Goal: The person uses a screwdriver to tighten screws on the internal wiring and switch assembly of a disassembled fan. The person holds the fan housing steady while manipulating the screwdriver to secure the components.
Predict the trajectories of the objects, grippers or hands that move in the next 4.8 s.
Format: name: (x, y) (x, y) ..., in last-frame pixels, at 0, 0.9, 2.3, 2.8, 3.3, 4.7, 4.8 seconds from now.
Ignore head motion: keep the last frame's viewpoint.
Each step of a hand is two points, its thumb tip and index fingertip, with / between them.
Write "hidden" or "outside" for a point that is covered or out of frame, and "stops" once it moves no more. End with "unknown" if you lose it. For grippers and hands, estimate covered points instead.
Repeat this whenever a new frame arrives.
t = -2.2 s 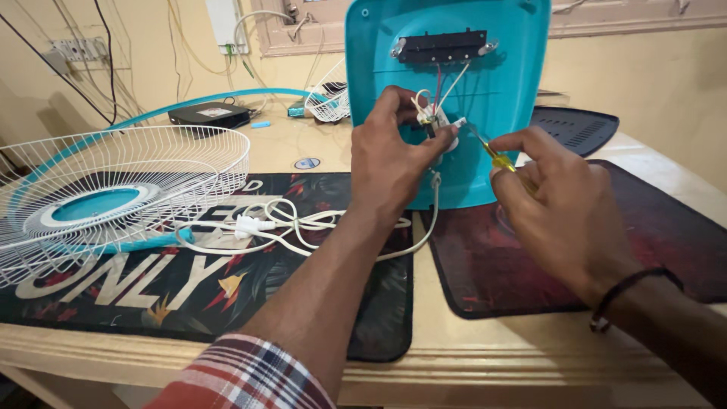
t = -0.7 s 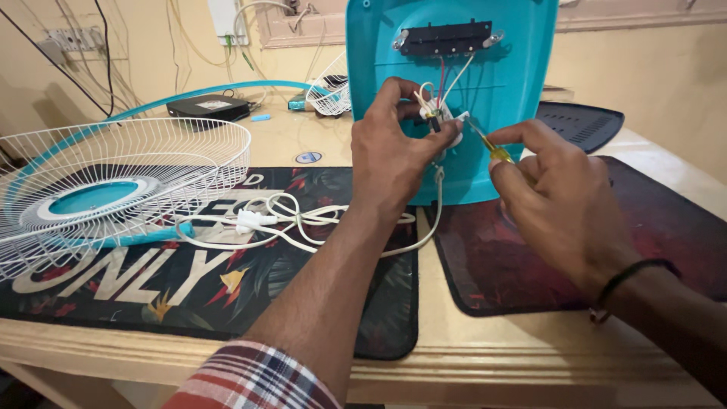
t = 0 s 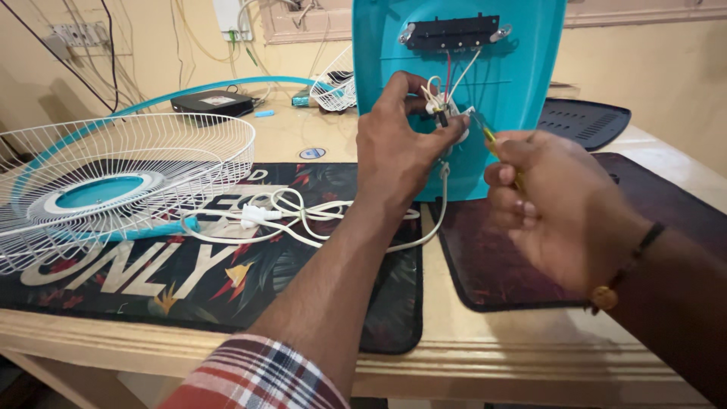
yellow-handled screwdriver: (494, 143) (521, 145) (485, 142) (502, 149) (512, 147) (494, 137) (491, 140)
right hand: (502, 148)/(512, 155) (520, 160)/(521, 143) (497, 144)/(470, 142) (516, 141)/(489, 154) (505, 158)/(511, 140) (492, 139)/(492, 142) (491, 145)/(490, 148)

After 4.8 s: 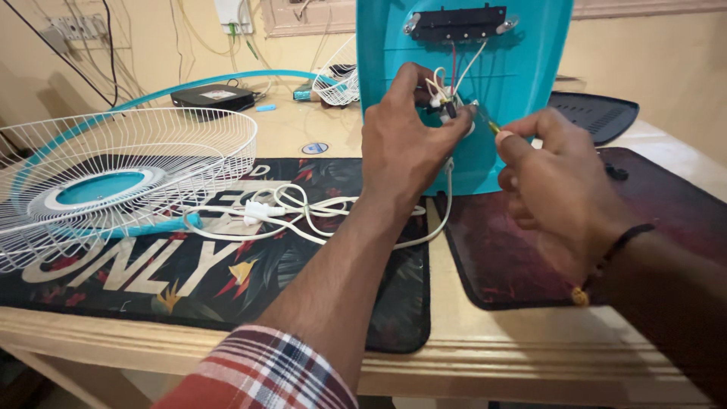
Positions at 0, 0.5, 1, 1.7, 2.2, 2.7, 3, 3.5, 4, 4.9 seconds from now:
yellow-handled screwdriver: (499, 133) (499, 138) (519, 144) (520, 143) (517, 142) (517, 141) (524, 134) stops
right hand: (499, 138)/(498, 141) (510, 131)/(515, 145) (525, 142)/(522, 159) (520, 162)/(533, 141) (522, 164)/(532, 145) (519, 159)/(527, 142) (524, 147)/(528, 131) (522, 147)/(528, 132) (521, 144)/(528, 128) (529, 150)/(529, 146)

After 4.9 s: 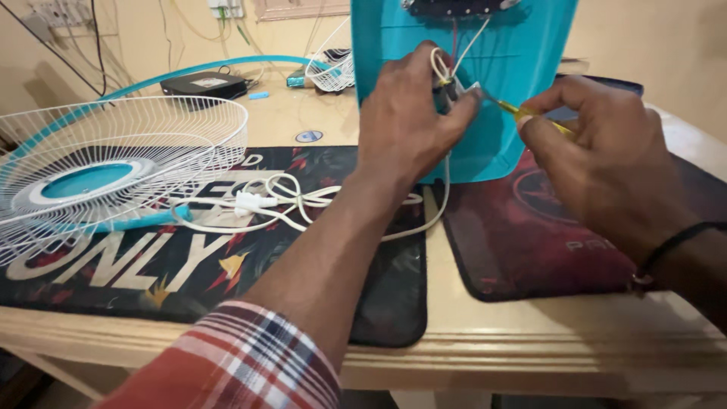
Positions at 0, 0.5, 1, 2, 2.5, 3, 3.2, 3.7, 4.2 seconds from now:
yellow-handled screwdriver: (526, 115) (537, 105) (538, 99) (514, 112) (548, 52) (526, 109) stops
left hand: (479, 92)/(444, 71) (475, 85)/(444, 67) (477, 78)/(447, 59) (476, 84)/(445, 46) (476, 89)/(450, 59) (475, 78)/(443, 47) stops
right hand: (533, 129)/(534, 125) (542, 115)/(543, 110) (523, 105)/(517, 79) (524, 110)/(503, 111) (541, 50)/(537, 43) (528, 113)/(521, 103) stops

